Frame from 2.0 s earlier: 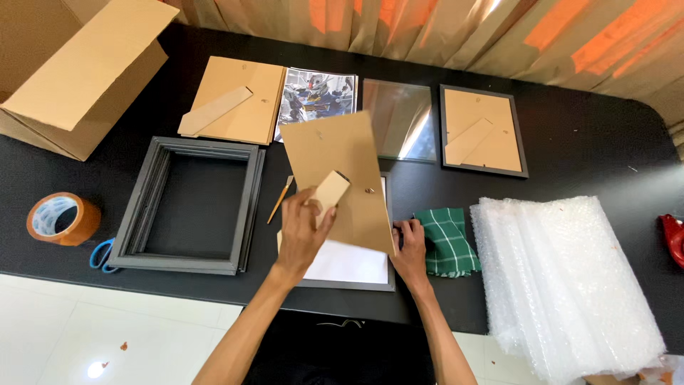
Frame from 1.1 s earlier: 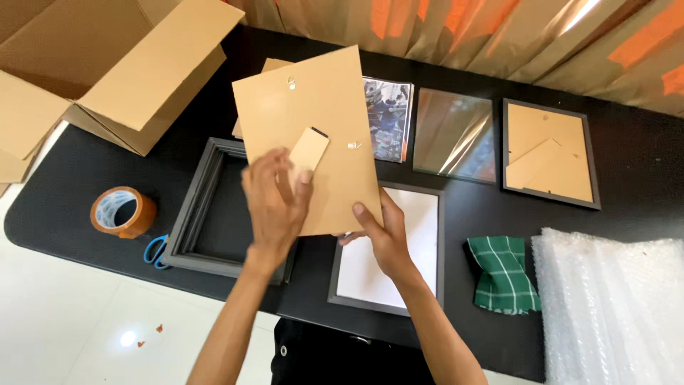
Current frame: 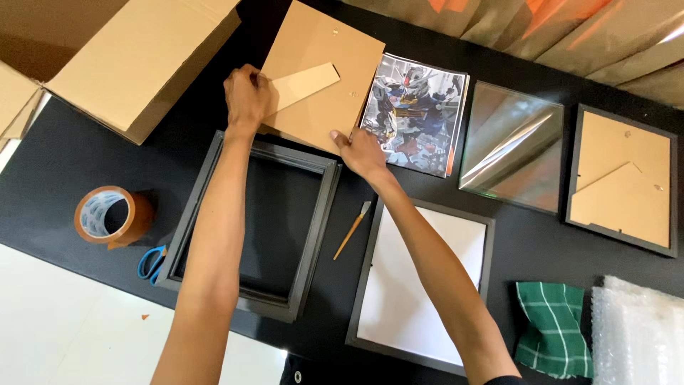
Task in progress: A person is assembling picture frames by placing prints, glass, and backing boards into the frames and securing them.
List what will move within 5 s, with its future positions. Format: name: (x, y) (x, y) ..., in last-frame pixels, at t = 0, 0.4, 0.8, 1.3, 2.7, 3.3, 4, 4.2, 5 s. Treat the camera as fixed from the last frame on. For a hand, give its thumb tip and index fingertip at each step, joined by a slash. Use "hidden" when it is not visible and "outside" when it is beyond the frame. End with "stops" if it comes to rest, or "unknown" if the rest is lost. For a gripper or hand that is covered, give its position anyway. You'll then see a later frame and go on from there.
brown backing board with stand: (318, 77) (320, 85) (323, 89) (322, 99) stops
wooden-handled craft knife: (352, 230) (352, 230) (352, 230) (352, 230) (366, 218) (497, 313) (548, 254) (549, 251) (535, 244)
left hand: (256, 79)/(261, 78) (260, 89)/(262, 90) (269, 91)/(271, 88) (277, 102)/(281, 86) (348, 300)/(356, 290) (346, 305)/(355, 297) (395, 237)/(394, 218) (400, 235)/(396, 215) (401, 222)/(397, 199)
right hand: (334, 132)/(350, 149) (335, 134)/(352, 139) (340, 125)/(360, 112) (355, 177)/(358, 169) (359, 243)/(362, 222) (486, 306)/(497, 289) (533, 244)/(531, 241) (535, 242)/(530, 240) (521, 236)/(515, 238)

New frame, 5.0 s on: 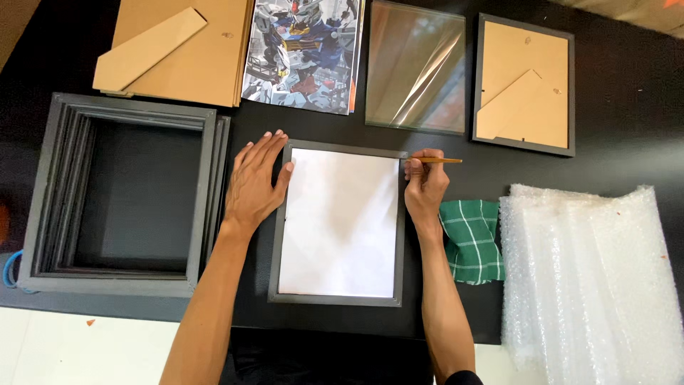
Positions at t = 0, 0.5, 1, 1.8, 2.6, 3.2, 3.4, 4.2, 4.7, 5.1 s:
Dragon Ball print with white back: (339, 221) (339, 221) (339, 221) (339, 221) (339, 221) (341, 231) (338, 234) (376, 272) (349, 225) (322, 192)
wooden-handled craft knife: (431, 160) (428, 159) (429, 158) (433, 158) (449, 160) (417, 188) (417, 190) (413, 195) stops
left hand: (293, 163)/(288, 138) (293, 163)/(288, 138) (294, 163)/(288, 137) (297, 165)/(294, 143) (376, 169)/(382, 160) (366, 183)/(377, 181) (364, 192)/(370, 200) (361, 260)/(375, 264) (270, 205)/(284, 190) (263, 190)/(267, 197)
right hand: (419, 156)/(414, 159) (415, 156)/(413, 159) (417, 154)/(413, 158) (420, 155)/(416, 158) (437, 155)/(431, 155) (416, 193)/(412, 170) (424, 217)/(414, 177) (405, 233)/(355, 222) (410, 214)/(411, 221) (375, 216)/(375, 217)

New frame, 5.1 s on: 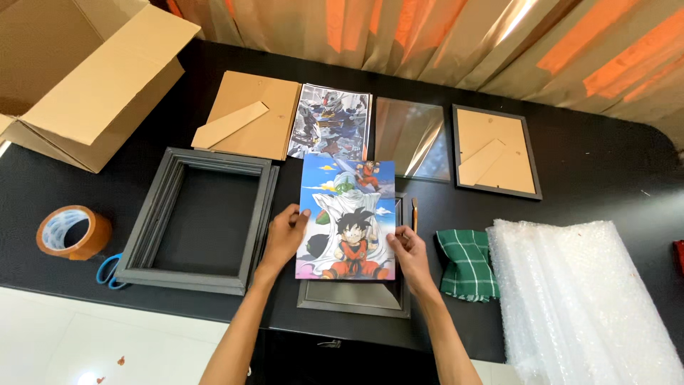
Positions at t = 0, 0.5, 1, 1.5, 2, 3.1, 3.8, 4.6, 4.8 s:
Dragon Ball print with white back: (347, 217) (361, 185) (341, 124) (333, 126) stops
green checked cloth: (466, 264) (466, 264) (466, 264) (466, 264) (466, 264) (460, 252) (375, 222) (416, 233) (394, 222)
left hand: (305, 214)/(307, 221) (302, 228)/(304, 223) (305, 229)/(303, 227) (308, 229)/(306, 229) (306, 231)/(305, 233) (305, 214)/(307, 208) (314, 205)/(316, 189) stops
right hand: (388, 235)/(388, 237) (403, 201)/(404, 198) (379, 140)/(378, 138) (368, 135)/(370, 134) (364, 136)/(365, 135) (467, 251)/(465, 222) (351, 217)/(357, 203) (392, 220)/(396, 213) (371, 220)/(377, 206)

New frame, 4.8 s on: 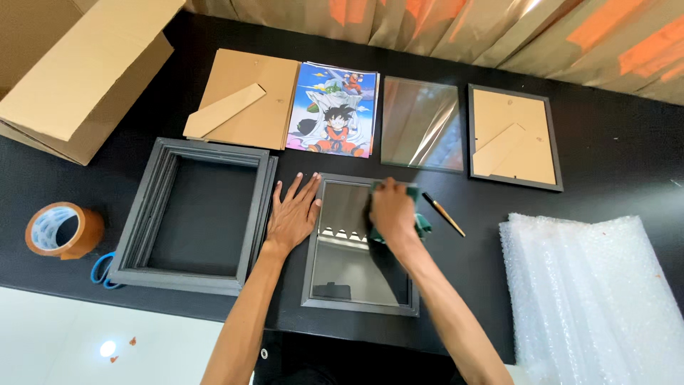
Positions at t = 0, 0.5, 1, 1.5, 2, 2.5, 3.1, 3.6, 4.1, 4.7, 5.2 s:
green checked cloth: (402, 212) (362, 212) (363, 241) (355, 278) (361, 274) (369, 280) (389, 291) (423, 314) (434, 300) (433, 314) (469, 270)
right hand: (377, 211)/(384, 196) (334, 210)/(338, 198) (341, 243)/(339, 234) (343, 283)/(329, 277) (344, 280)/(331, 277) (351, 285)/(339, 279) (365, 289)/(358, 283) (400, 305)/(396, 297) (418, 284)/(411, 277) (409, 301)/(411, 294) (433, 253)/(449, 241)

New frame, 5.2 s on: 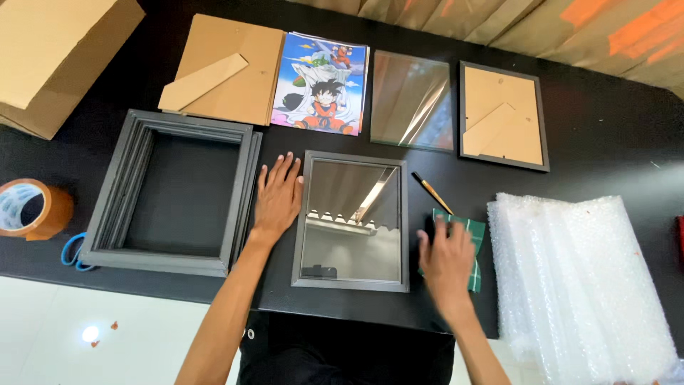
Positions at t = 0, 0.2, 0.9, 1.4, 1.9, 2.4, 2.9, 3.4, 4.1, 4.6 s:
left hand: (302, 180)/(299, 163) (303, 186)/(302, 176) (304, 176)/(305, 175) (317, 181)/(314, 177) (318, 182)/(316, 178) (320, 188)/(315, 177) (319, 200)/(314, 179) (319, 202)/(316, 177) (321, 202)/(315, 181) (320, 195)/(311, 180)
right hand: (422, 233)/(438, 221) (403, 234)/(415, 219) (408, 227)/(415, 216) (388, 231)/(392, 221) (312, 211)/(332, 200) (318, 195)/(330, 190) (334, 197)/(344, 194) (322, 193)/(338, 185) (376, 182)/(383, 182) (433, 194)/(445, 194)

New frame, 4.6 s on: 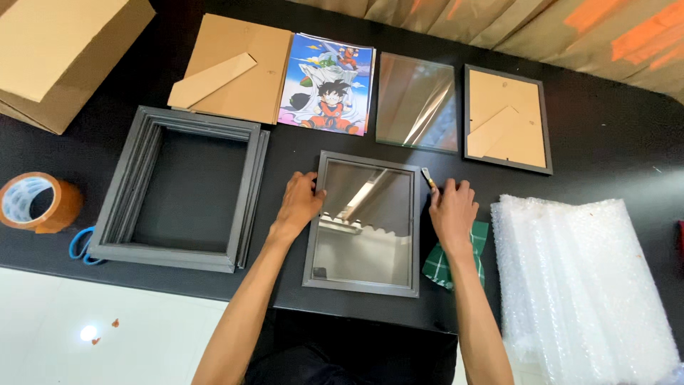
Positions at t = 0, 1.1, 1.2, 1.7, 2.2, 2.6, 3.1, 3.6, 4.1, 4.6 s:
clear glass pane: (366, 222) (365, 221) (365, 222) (365, 221) (366, 221) (361, 218) (362, 217) (359, 216) (365, 215) (384, 219)
left hand: (323, 191)/(314, 176) (318, 215)/(310, 220) (318, 215)/(311, 221) (318, 213)/(312, 221) (319, 211)/(313, 218) (309, 194)/(310, 206) (321, 194)/(317, 197) (322, 190)/(322, 194) (317, 194)/(322, 195) (321, 197)/(320, 199)
right hand: (434, 192)/(446, 192) (411, 216)/(416, 226) (412, 215)/(416, 227) (415, 214)/(416, 227) (414, 215)/(417, 228) (412, 215)/(417, 225) (389, 210)/(396, 212) (338, 190)/(348, 193) (326, 178)/(337, 174) (364, 181)/(368, 169)

